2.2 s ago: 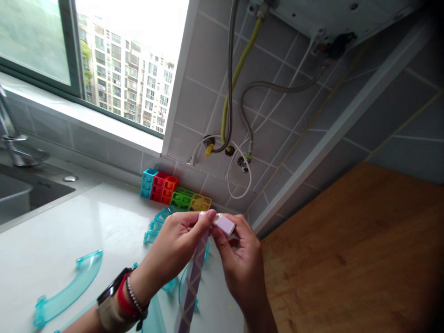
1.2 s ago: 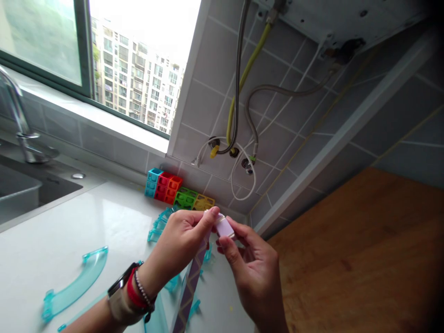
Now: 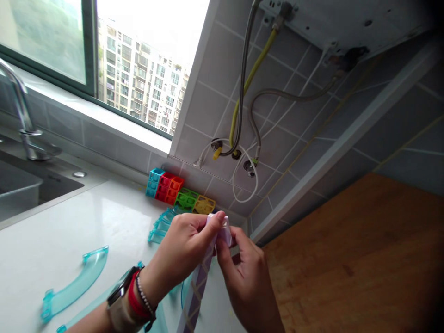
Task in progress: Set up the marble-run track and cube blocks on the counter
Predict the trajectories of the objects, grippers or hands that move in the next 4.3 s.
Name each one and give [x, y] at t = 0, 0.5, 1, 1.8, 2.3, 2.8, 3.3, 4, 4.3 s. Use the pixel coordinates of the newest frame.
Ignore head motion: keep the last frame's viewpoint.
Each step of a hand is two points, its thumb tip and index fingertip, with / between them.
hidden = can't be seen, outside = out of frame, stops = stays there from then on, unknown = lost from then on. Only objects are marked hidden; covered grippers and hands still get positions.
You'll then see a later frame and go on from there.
lilac snake twist puzzle: [204, 264] [198, 254] [196, 245] [208, 254] [221, 258] [225, 255] [255, 258] [235, 261] [263, 252]
left hand: [223, 218]/[208, 247] [212, 198]/[210, 234] [198, 190]/[210, 209] [219, 210]/[230, 219] [223, 210]/[228, 222] [211, 199]/[214, 207] [216, 201]/[222, 215] [220, 206]/[226, 215] [222, 208]/[233, 218]
right hand: [217, 244]/[213, 236] [215, 243]/[219, 219] [181, 259]/[183, 245] [210, 232]/[199, 238] [220, 227]/[202, 241] [199, 234]/[210, 216] [212, 232]/[214, 224] [209, 230]/[215, 225] [224, 227]/[224, 233]

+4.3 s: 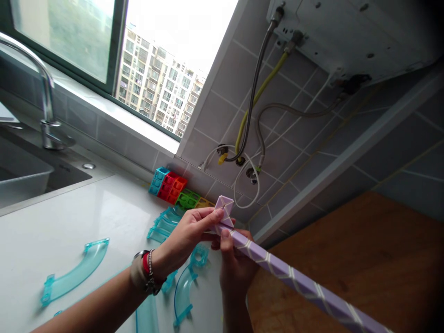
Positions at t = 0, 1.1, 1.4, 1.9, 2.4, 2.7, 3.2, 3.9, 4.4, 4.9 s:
lilac snake twist puzzle: [260, 256] [256, 241] [256, 246] [271, 256] [286, 242] [282, 236] [278, 230] [256, 228] [246, 220] [249, 228]
left hand: [225, 210]/[234, 221] [222, 207]/[227, 213] [224, 209]/[231, 216] [234, 226]/[237, 217] [232, 221]/[236, 216] [226, 213]/[230, 210] [227, 214]/[229, 214] [232, 225]/[233, 218] [223, 206]/[224, 206] [231, 221]/[224, 220]
right hand: [225, 229]/[224, 234] [234, 228]/[238, 224] [231, 232]/[235, 225] [241, 227]/[239, 246] [253, 226]/[244, 221] [237, 228]/[233, 226] [237, 226]/[229, 229] [246, 220]/[233, 225] [250, 222]/[248, 217] [243, 221]/[238, 222]

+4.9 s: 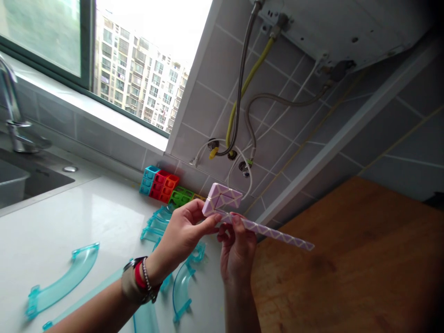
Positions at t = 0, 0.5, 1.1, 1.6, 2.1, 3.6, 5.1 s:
lilac snake twist puzzle: [241, 221] [251, 229] [250, 231] [245, 226] [239, 225] [230, 218] [211, 218]
left hand: [223, 216]/[216, 215] [218, 209]/[212, 210] [213, 204]/[212, 203] [208, 199]/[206, 198] [205, 195]/[205, 195] [223, 217]/[225, 216] [224, 226]/[226, 216]
right hand: [236, 214]/[232, 216] [232, 219]/[227, 213] [229, 220]/[226, 214] [231, 223]/[235, 212] [231, 232]/[236, 225] [235, 221]/[235, 214] [234, 215]/[223, 226]

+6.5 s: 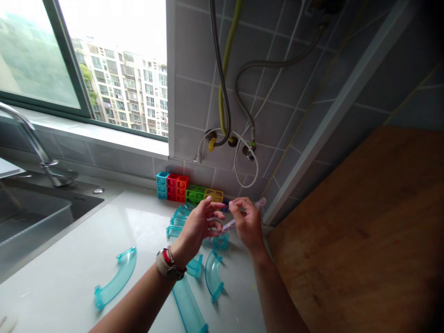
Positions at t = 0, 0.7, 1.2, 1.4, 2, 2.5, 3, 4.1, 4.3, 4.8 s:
lilac snake twist puzzle: [231, 223] [228, 247] [216, 209] [222, 186] [207, 191] [201, 210] [210, 220] [230, 194] [234, 194] [238, 198]
left hand: [215, 195]/[224, 205] [207, 191]/[212, 200] [161, 177]/[176, 177] [176, 178]/[190, 174] [216, 193]/[223, 197] [196, 205]/[210, 197] [206, 205]/[215, 211] [216, 193]/[227, 197] [226, 199]/[232, 205] [226, 200]/[229, 203]
right hand: [232, 202]/[230, 209] [233, 235]/[227, 231] [234, 207]/[232, 202] [235, 199]/[237, 198] [217, 210]/[207, 213] [222, 217]/[211, 244] [222, 216]/[206, 239] [230, 202]/[216, 221] [232, 201]/[223, 216] [222, 212]/[214, 210]

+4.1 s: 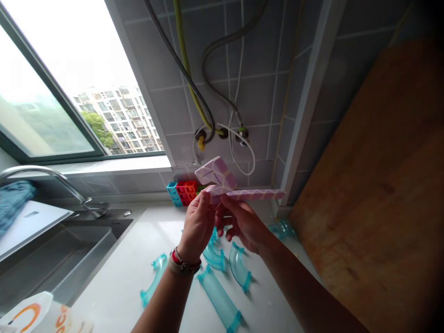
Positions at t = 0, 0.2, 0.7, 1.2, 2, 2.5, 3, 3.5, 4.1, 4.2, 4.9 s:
lilac snake twist puzzle: [222, 187] [228, 186] [232, 189] [218, 186] [218, 186] [216, 188] [217, 185] [219, 185] [202, 201] [198, 201] [197, 206]
left hand: [205, 190]/[220, 190] [217, 193]/[228, 197] [219, 194]/[225, 195] [212, 192]/[213, 184] [224, 201]/[216, 193] [212, 195]/[215, 189] [219, 203]/[211, 192] [221, 207]/[216, 195] [177, 187]/[192, 183] [173, 187]/[188, 186] [192, 194]/[178, 187]
right hand: [222, 195]/[217, 216] [228, 193]/[223, 209] [218, 206]/[214, 206] [240, 183]/[232, 185] [233, 188]/[234, 206] [230, 205]/[229, 194] [229, 196]/[230, 202] [227, 198]/[228, 199] [229, 195]/[226, 198] [220, 209]/[221, 204] [216, 214]/[229, 228]

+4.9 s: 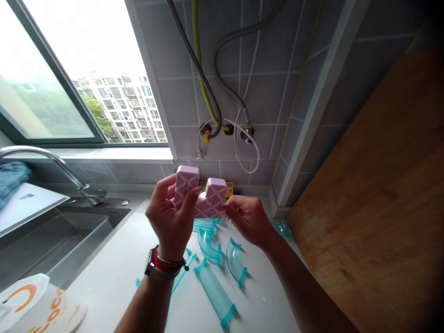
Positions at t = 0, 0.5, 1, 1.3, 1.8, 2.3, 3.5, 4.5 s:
lilac snake twist puzzle: [203, 198] [201, 196] [207, 197] [208, 192] [209, 200] [217, 211] [148, 210] [163, 222]
left hand: [198, 186]/[185, 178] [194, 181]/[186, 176] [202, 186]/[193, 179] [193, 176]/[201, 181] [193, 180]/[195, 187] [202, 184]/[201, 192] [145, 193]/[147, 196] [159, 210]/[156, 207]
right hand: [220, 208]/[232, 222] [222, 203]/[233, 220] [223, 194]/[233, 216] [231, 188]/[224, 195] [238, 183]/[233, 184] [251, 183]/[232, 188] [273, 326]/[271, 332] [277, 328]/outside

